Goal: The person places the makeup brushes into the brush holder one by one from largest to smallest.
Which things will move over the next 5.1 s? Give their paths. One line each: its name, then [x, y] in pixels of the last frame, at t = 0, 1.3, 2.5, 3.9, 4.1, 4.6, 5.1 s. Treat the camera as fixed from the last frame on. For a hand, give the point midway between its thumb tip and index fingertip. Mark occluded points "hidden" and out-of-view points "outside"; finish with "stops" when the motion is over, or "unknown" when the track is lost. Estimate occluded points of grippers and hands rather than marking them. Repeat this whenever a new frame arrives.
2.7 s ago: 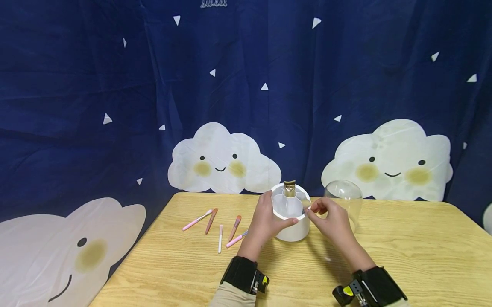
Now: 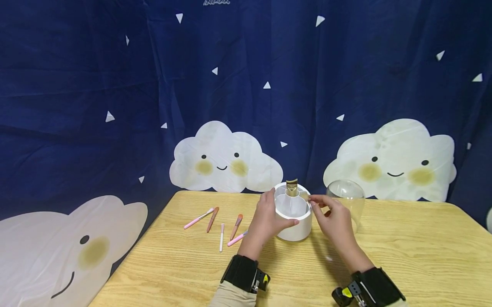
thick pink makeup brush: [238, 239] [238, 239] [238, 239] [238, 239] [238, 239] [238, 239] [246, 231]
left hand: [288, 204] [287, 204] [280, 201] [285, 204] [284, 204] [261, 210] [245, 234]

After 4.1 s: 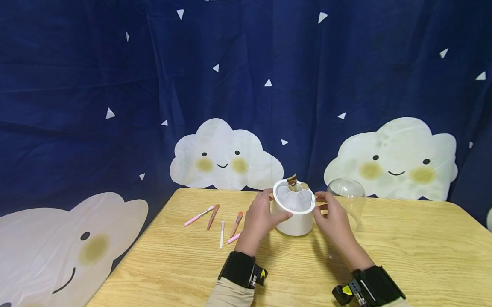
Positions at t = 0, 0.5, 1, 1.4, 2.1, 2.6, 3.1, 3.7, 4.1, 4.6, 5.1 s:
thick pink makeup brush: [235, 238] [235, 238] [247, 229] [247, 229] [248, 223] [254, 205] [266, 195] [292, 199] [306, 205] [312, 207] [312, 204]
left hand: [285, 202] [261, 208] [246, 232] [244, 229] [251, 223] [257, 203] [269, 193] [290, 196] [301, 201] [304, 204] [305, 204]
right hand: [318, 200] [318, 200] [317, 201] [317, 201] [317, 201] [317, 201] [318, 200] [310, 195] [304, 199] stops

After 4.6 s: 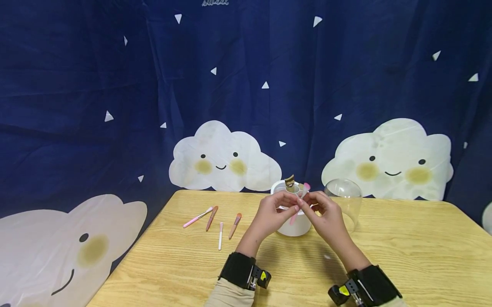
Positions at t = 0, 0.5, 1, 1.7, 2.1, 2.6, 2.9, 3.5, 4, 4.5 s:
thick pink makeup brush: [299, 203] [301, 201] [308, 198] [311, 196] [310, 196] [311, 196] [312, 196] [312, 197] [312, 201] [310, 202]
left hand: [301, 204] [302, 204] [290, 199] [283, 202] [285, 210] [285, 211] [286, 212] [290, 216] [291, 216] [291, 208]
right hand: [303, 202] [303, 201] [310, 198] [313, 196] [311, 197] [313, 195] [315, 195] [314, 196] [313, 200] [311, 202]

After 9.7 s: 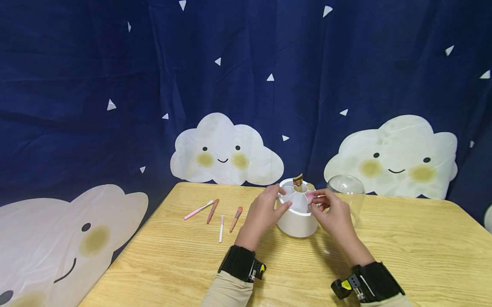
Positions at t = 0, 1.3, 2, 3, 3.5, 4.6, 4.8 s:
slim pink makeup brush: [199, 210] [199, 210] [199, 210] [199, 210] [199, 210] [202, 205] [204, 198]
left hand: [290, 197] [282, 192] [254, 199] [205, 205] [192, 214] [194, 217] [197, 211]

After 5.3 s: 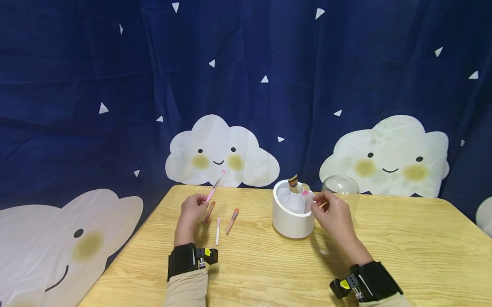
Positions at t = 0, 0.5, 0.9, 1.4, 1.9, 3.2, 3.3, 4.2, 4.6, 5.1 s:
slim pink makeup brush: [214, 188] [223, 181] [236, 176] [243, 169] [256, 169] [300, 188] [301, 189] [312, 185] [322, 185] [320, 189]
left hand: [210, 202] [221, 194] [233, 191] [243, 187] [257, 187] [295, 205] [296, 206] [287, 196] [279, 195] [280, 196]
right hand: [316, 202] [317, 201] [317, 198] [316, 191] [311, 190] [301, 191] [301, 190] [311, 187] [321, 185] [320, 191]

